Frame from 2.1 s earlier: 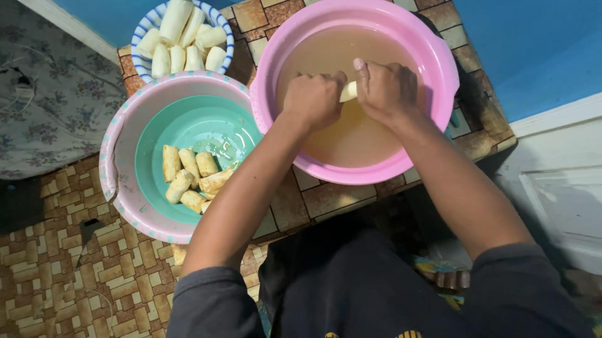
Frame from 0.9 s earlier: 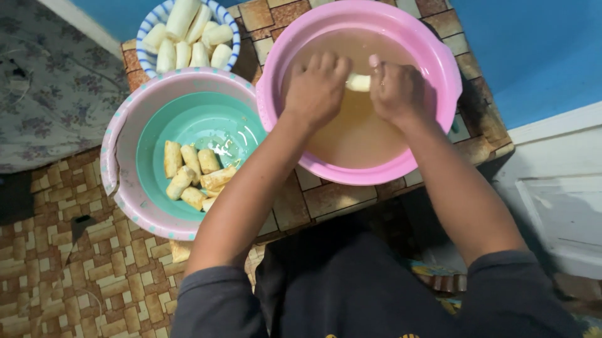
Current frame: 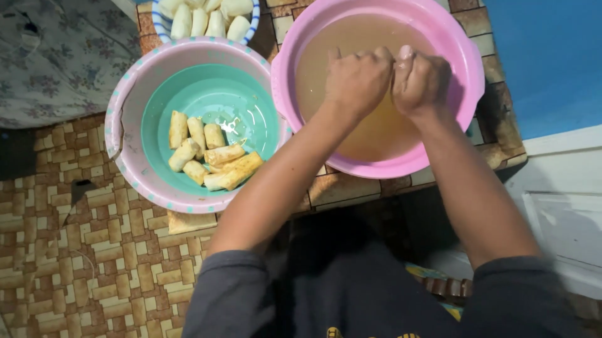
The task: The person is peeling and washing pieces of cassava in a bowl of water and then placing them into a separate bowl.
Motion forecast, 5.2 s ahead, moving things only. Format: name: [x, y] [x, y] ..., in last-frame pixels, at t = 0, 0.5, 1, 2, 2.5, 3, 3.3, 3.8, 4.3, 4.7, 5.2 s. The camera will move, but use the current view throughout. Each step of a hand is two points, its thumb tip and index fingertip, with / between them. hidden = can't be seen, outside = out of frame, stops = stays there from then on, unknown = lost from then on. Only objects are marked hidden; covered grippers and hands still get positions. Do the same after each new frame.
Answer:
peeled cassava piece: [392, 71] [380, 79] [379, 65] [370, 90] [380, 71] [376, 81] [401, 66] [380, 73] [380, 58] [383, 63] hidden
left hand: [381, 62]/[377, 70] [375, 103]/[368, 105] [363, 80]/[357, 72] [363, 104]/[353, 104] [346, 82]/[375, 61] [362, 103]/[361, 77] [395, 84]/[385, 69] [389, 62]/[381, 71] [395, 60]/[385, 44] [395, 67]/[385, 53] [357, 36]/[357, 64]
right hand: [406, 51]/[404, 73] [393, 75]/[394, 73] [409, 53]/[403, 59] [383, 66]/[391, 91] [413, 43]/[409, 70] [384, 61]/[395, 85] [415, 55]/[414, 55] [411, 61]/[406, 76] [414, 58]/[411, 75] [417, 57]/[412, 75] [374, 80]/[388, 88]

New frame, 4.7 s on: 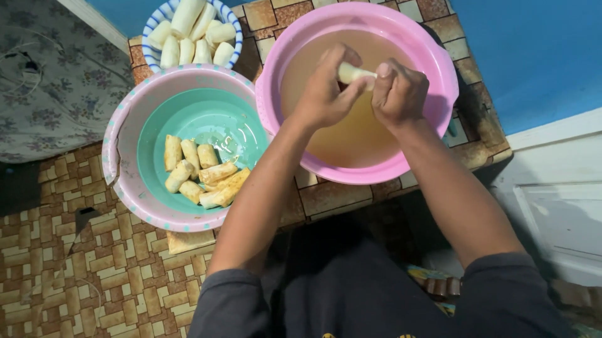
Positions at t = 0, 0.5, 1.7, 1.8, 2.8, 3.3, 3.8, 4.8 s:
peeled cassava piece: [356, 75] hidden [361, 91] [360, 89] [354, 90] [357, 92] [322, 72] [324, 74]
left hand: [367, 78]/[355, 66] [330, 53]/[333, 78] [342, 86]/[344, 81] [340, 86]/[343, 77] [341, 95]/[362, 75] [353, 95]/[356, 98] [314, 100]/[326, 79] [323, 100]/[327, 76]
right hand: [386, 68]/[385, 84] [348, 92]/[364, 98] [370, 62]/[371, 87] [370, 60]/[371, 85] [379, 68]/[372, 84] [374, 67]/[376, 80] [473, 100]/[465, 96] [466, 123]/[462, 127]

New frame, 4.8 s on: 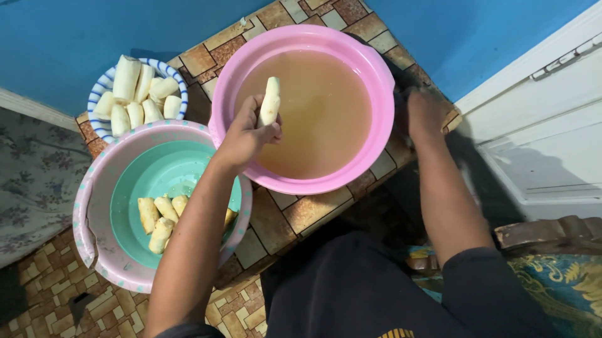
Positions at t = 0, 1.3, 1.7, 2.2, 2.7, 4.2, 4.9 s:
teal vegetable peeler: hidden [295, 103] [279, 104] [281, 101] [285, 108] [289, 105] [332, 97]
left hand: [276, 127]/[274, 103] [275, 120]/[277, 107] [270, 114]/[276, 105] [272, 115]/[277, 110] [273, 116]/[278, 111] [277, 119]/[281, 112] [274, 114]/[269, 108]
right hand: [414, 106]/[412, 111] [307, 114]/[305, 107] [289, 115]/[296, 113] [294, 107]/[298, 112] [296, 114]/[301, 116] [301, 115]/[305, 112] [342, 108]/[346, 99]

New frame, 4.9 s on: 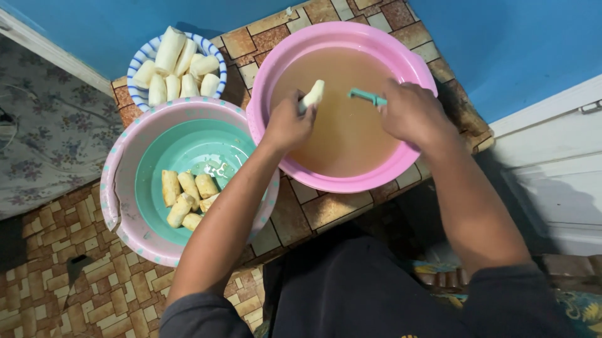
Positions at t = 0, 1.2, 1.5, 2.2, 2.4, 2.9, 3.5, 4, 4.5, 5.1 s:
peeled cassava piece: [311, 97] [317, 98] [317, 99] [319, 106] [322, 116] [318, 93] [316, 88] [321, 96] [324, 97] [323, 104]
teal vegetable peeler: [373, 99] [333, 88] [333, 87] [366, 71] [367, 74] [339, 89] [327, 96] [346, 76] [352, 106] [345, 86]
left hand: [313, 106]/[307, 100] [308, 108]/[319, 110] [312, 107]/[320, 109] [315, 128]/[312, 114] [318, 133]/[310, 123] [306, 103]/[311, 95] [311, 110]/[322, 97] [313, 118]/[325, 105] [320, 113]/[326, 108] [319, 120]/[318, 110]
right hand: [383, 110]/[388, 102] [346, 102]/[346, 102] [344, 99]/[348, 100] [378, 89]/[379, 88] [379, 92]/[380, 90] [354, 102]/[353, 99] [341, 107]/[343, 106] [357, 94]/[362, 93] [345, 118]/[337, 84] [359, 104]/[357, 98]

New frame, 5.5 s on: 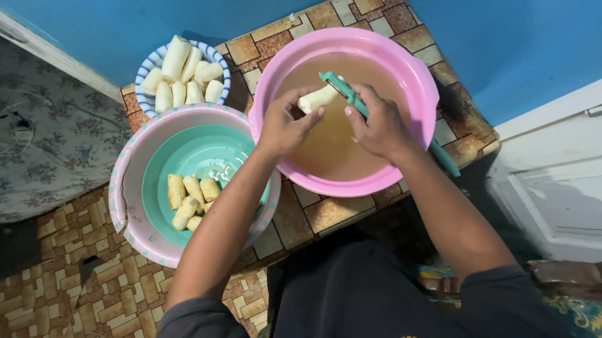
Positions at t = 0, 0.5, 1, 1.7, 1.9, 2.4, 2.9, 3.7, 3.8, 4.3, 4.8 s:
teal vegetable peeler: [346, 92] [343, 91] [338, 95] [353, 78] [369, 84] [382, 117] [357, 80] [355, 83] [337, 98] [359, 81] [329, 110]
left hand: [321, 108]/[317, 89] [321, 105]/[317, 94] [318, 109]/[317, 96] [321, 117]/[324, 116] [322, 113]/[322, 108] [319, 111]/[315, 93] [323, 106]/[312, 88] [323, 110]/[314, 89] [323, 111]/[314, 90] [319, 111]/[308, 92] [302, 103]/[297, 75]
right hand: [347, 109]/[346, 90] [360, 105]/[347, 100] [351, 105]/[344, 93] [365, 95]/[368, 87] [381, 102]/[381, 86] [391, 120]/[398, 127] [373, 102]/[371, 91] [368, 102]/[367, 93] [353, 116]/[350, 109] [374, 101]/[371, 93] [347, 119]/[342, 116]

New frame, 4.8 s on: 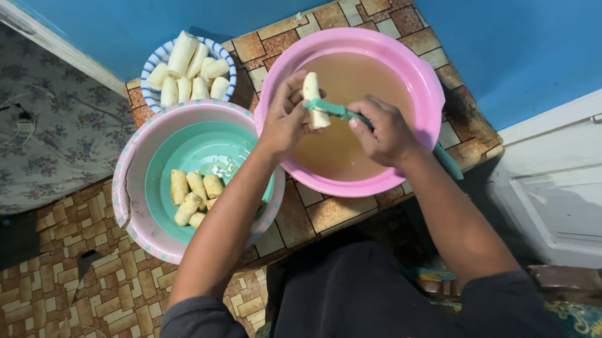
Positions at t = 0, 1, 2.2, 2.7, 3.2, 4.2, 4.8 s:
peeled cassava piece: [315, 100] [322, 119] [319, 104] [321, 106] [319, 109] [319, 107] [324, 118]
teal vegetable peeler: [336, 110] [354, 79] [344, 107] [355, 74] [353, 76] [346, 89] [338, 108]
left hand: [309, 103]/[305, 74] [312, 122]/[332, 93] [318, 131]/[326, 95] [319, 137]/[327, 98] [324, 134]/[325, 107] [324, 125]/[328, 117] [324, 121]/[333, 124]
right hand: [353, 119]/[348, 117] [370, 103]/[367, 90] [361, 122]/[357, 110] [372, 95]/[372, 90] [369, 96]/[369, 91] [363, 108]/[362, 103] [353, 117]/[358, 116]

